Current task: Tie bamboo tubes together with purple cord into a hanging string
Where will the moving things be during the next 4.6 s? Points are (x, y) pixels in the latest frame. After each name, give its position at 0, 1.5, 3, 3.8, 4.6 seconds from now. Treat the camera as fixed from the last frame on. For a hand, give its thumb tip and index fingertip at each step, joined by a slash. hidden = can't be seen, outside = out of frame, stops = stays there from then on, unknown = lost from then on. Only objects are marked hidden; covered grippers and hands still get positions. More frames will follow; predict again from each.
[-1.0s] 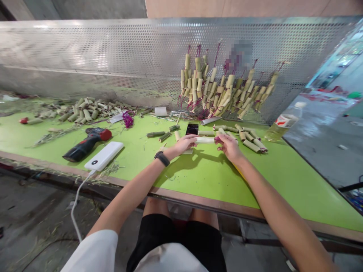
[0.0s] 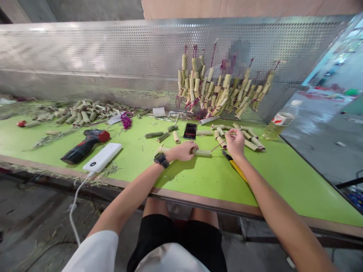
purple cord: (218, 147) (213, 157) (214, 155) (214, 153) (217, 148)
left hand: (193, 154)/(197, 151) (160, 142)/(158, 144) (199, 135)/(200, 137) (209, 141)/(210, 145) (213, 150)/(212, 154)
right hand: (225, 133)/(229, 133) (211, 142)/(211, 144) (212, 151)/(213, 152) (213, 153)/(216, 157) (229, 134)/(232, 144)

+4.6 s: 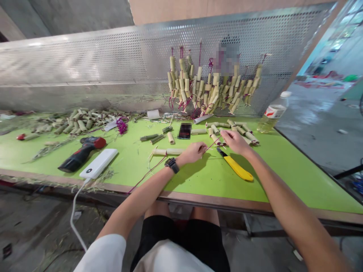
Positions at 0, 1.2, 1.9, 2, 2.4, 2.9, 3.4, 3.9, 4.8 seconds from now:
left hand: (206, 148)/(206, 152) (206, 143)/(206, 146) (207, 141)/(206, 144) (204, 140)/(205, 144) (209, 146)/(210, 149) (204, 144)/(205, 147) (204, 139)/(204, 142) stops
right hand: (219, 131)/(225, 141) (217, 134)/(214, 137) (209, 144)/(216, 150) (207, 148)/(216, 154) (212, 138)/(214, 144) (209, 141)/(211, 147) (205, 146)/(203, 149) (204, 147)/(204, 149) (206, 144)/(205, 145)

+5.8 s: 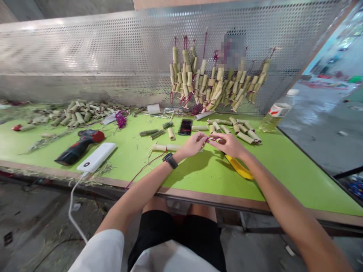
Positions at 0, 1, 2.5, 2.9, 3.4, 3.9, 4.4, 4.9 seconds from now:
right hand: (209, 143)/(207, 138) (214, 135)/(214, 138) (212, 136)/(213, 137) (206, 147)/(209, 150) (208, 142)/(211, 146) (211, 137)/(213, 140) (207, 146)/(208, 148) (214, 138)/(211, 135)

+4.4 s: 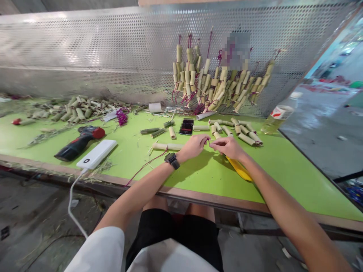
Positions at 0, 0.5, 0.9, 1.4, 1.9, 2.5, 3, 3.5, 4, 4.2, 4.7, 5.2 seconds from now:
left hand: (205, 139)/(210, 140) (206, 139)/(211, 141) (207, 140)/(209, 145) (210, 141)/(210, 139) (209, 143)/(208, 149) (207, 142)/(210, 146) (208, 141)/(208, 147) (204, 143)/(205, 148) (205, 145)/(205, 150) (205, 147)/(206, 151) (208, 146)/(208, 149) (209, 147)/(206, 145)
right hand: (208, 146)/(209, 148) (215, 138)/(213, 135) (208, 143)/(207, 141) (210, 142)/(207, 143) (209, 141)/(207, 143) (209, 141)/(208, 143) (209, 141)/(210, 143) (210, 140)/(212, 147) (208, 142)/(214, 148) (208, 142)/(209, 148) stops

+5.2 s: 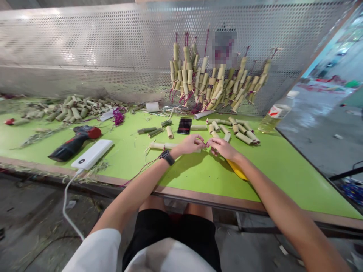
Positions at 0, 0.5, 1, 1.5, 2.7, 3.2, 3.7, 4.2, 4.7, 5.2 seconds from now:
left hand: (207, 147)/(204, 144) (208, 145)/(206, 145) (206, 144)/(207, 146) (208, 145)/(207, 146) (204, 141)/(204, 145) (205, 142)/(206, 145) (207, 142)/(208, 141) (208, 144)/(208, 146) (205, 139)/(202, 144) (204, 138)/(202, 144)

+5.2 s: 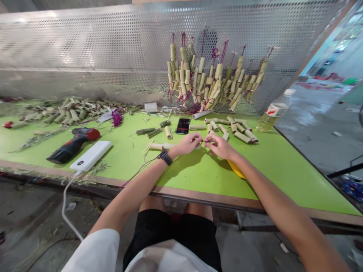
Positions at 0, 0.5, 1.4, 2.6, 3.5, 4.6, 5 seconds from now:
left hand: (202, 138)/(200, 143) (203, 137)/(202, 141) (205, 138)/(204, 142) (205, 142)/(206, 146) (208, 141)/(207, 140) (208, 143)/(207, 147) (210, 144)/(207, 147)
right hand: (204, 143)/(206, 143) (204, 140)/(205, 141) (204, 136)/(207, 141) (205, 136)/(207, 139) (206, 135)/(207, 139) (204, 138)/(213, 147) (207, 135)/(216, 145)

